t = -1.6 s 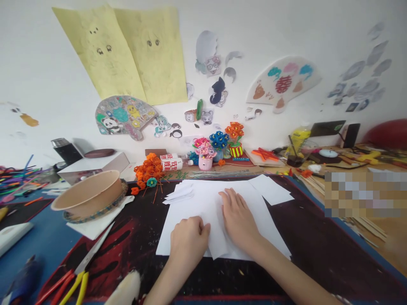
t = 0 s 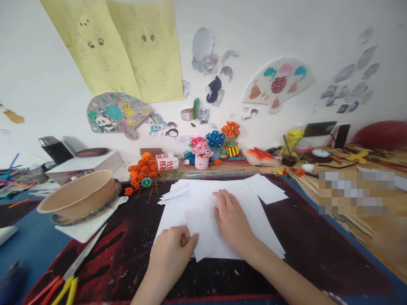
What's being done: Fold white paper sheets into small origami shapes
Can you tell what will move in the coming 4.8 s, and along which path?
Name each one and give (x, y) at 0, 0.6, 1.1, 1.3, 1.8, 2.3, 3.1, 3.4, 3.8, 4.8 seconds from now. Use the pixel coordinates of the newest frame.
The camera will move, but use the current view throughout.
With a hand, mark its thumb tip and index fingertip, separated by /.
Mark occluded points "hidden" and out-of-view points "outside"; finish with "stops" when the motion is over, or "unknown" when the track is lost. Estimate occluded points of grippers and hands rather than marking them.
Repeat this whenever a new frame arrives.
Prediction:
white folded paper strip: (224, 237) (228, 230) (233, 226) (234, 226) (235, 230) (228, 232) (220, 232) stops
small white paper piece: (201, 231) (200, 208) (201, 212) (211, 216) (228, 222) (237, 225) stops
left hand: (194, 234)/(188, 251) (191, 203)/(191, 212) (197, 208)/(192, 220) (208, 216)/(205, 223) (220, 230)/(221, 227) (216, 220)/(215, 223) (215, 211)/(207, 226) (215, 212)/(208, 227) (215, 211)/(208, 227) (215, 212)/(215, 218)
right hand: (218, 206)/(214, 195) (222, 209)/(222, 209) (232, 197)/(223, 200) (236, 201)/(230, 204) (235, 210)/(234, 209) (227, 210)/(233, 208) (225, 204)/(229, 211) (225, 206)/(229, 210) (225, 205)/(229, 209) (222, 210)/(225, 215)

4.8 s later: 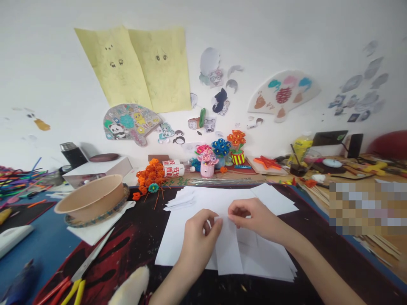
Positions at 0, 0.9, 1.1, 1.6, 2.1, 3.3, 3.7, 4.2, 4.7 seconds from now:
white folded paper strip: (228, 244) (223, 220) (222, 215) (223, 234) (220, 230) (208, 233) (212, 230) (217, 237) (217, 237)
left hand: (222, 220)/(221, 226) (211, 211)/(209, 212) (209, 211)/(207, 213) (212, 226)/(213, 220) (206, 235)/(211, 231) (220, 227)/(219, 226) (217, 218)/(221, 219) (220, 222)/(223, 235) (222, 218)/(221, 233)
right hand: (229, 218)/(231, 223) (226, 222)/(239, 228) (226, 214)/(238, 222) (226, 229)/(235, 235) (235, 232)/(232, 234) (221, 205)/(207, 195) (211, 217)/(210, 219) (215, 213)/(219, 223) (216, 214)/(225, 227)

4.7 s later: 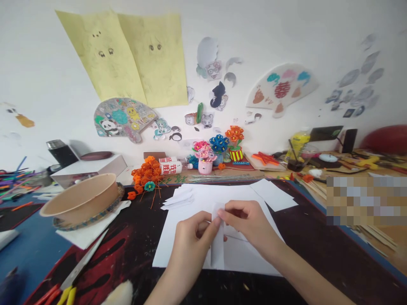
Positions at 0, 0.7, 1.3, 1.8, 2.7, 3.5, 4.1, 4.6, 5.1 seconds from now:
white folded paper strip: (218, 237) (219, 248) (219, 248) (220, 251) (226, 237) (226, 232) (229, 222) stops
left hand: (224, 217)/(222, 232) (215, 215)/(212, 222) (215, 214)/(212, 223) (213, 213)/(211, 225) (225, 220)/(220, 245) (228, 223)/(220, 249) (231, 224)/(237, 249) (234, 228)/(235, 242) (227, 227)/(225, 243)
right hand: (216, 213)/(227, 226) (214, 224)/(225, 237) (214, 220)/(225, 239) (214, 221)/(224, 241) (223, 204)/(236, 227) (226, 202)/(237, 223) (233, 195)/(239, 215) stops

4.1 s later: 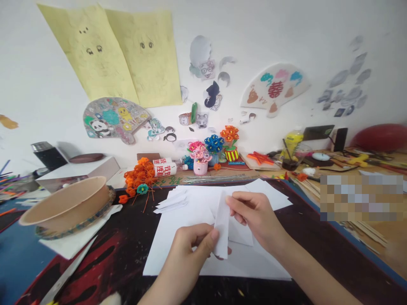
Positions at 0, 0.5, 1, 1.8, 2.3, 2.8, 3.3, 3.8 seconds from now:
white folded paper strip: (222, 226) (222, 227) (220, 225) (217, 233) (223, 222) (223, 222) (222, 217) (211, 228)
left hand: (224, 228)/(230, 254) (227, 233)/(228, 247) (220, 232)/(218, 249) (216, 225)/(209, 249) (219, 230)/(217, 256) (217, 230)/(216, 250) (209, 226)/(208, 239) (209, 224)/(212, 235)
right hand: (226, 198)/(233, 218) (226, 200)/(232, 218) (225, 200)/(232, 218) (212, 222)/(223, 232) (220, 205)/(236, 222) (218, 209)/(233, 224) (217, 219)/(224, 227) (213, 228)/(214, 237)

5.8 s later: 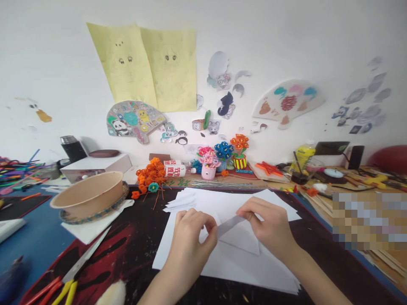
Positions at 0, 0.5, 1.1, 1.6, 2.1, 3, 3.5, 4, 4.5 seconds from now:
white folded paper strip: (228, 225) (229, 221) (224, 230) (222, 225) (218, 220) (221, 221) (210, 225) (224, 233) (220, 249)
left hand: (211, 230)/(216, 235) (212, 223)/(215, 220) (214, 227)/(218, 235) (209, 224)/(213, 231) (206, 221)/(210, 229) (209, 221)/(211, 227) (206, 213)/(207, 219) (219, 227)/(221, 233) (219, 231)/(222, 242)
right hand: (245, 208)/(241, 220) (244, 207)/(243, 217) (229, 226)/(228, 235) (236, 219)/(236, 226) (248, 206)/(247, 212) (234, 215)/(232, 220) (233, 206)/(233, 218) (223, 217)/(233, 229) (222, 223)/(227, 229)

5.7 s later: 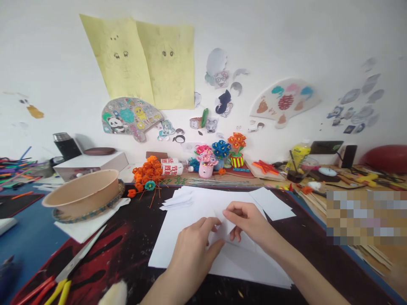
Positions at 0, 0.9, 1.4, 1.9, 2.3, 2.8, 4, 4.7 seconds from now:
white folded paper strip: (223, 229) (222, 220) (222, 222) (219, 229) (215, 228) (227, 208) (220, 204) (214, 180)
left hand: (220, 242)/(222, 230) (225, 232)/(220, 222) (227, 233)/(219, 223) (223, 229)/(215, 221) (216, 213)/(212, 229) (231, 200)/(227, 219) (223, 205)/(222, 202) (212, 183)/(213, 185)
right hand: (221, 213)/(226, 222) (220, 227)/(220, 224) (222, 224)/(223, 227) (221, 222)/(223, 229) (220, 220)/(219, 227) (230, 201)/(229, 215) (223, 212)/(228, 220) (211, 180)/(210, 181)

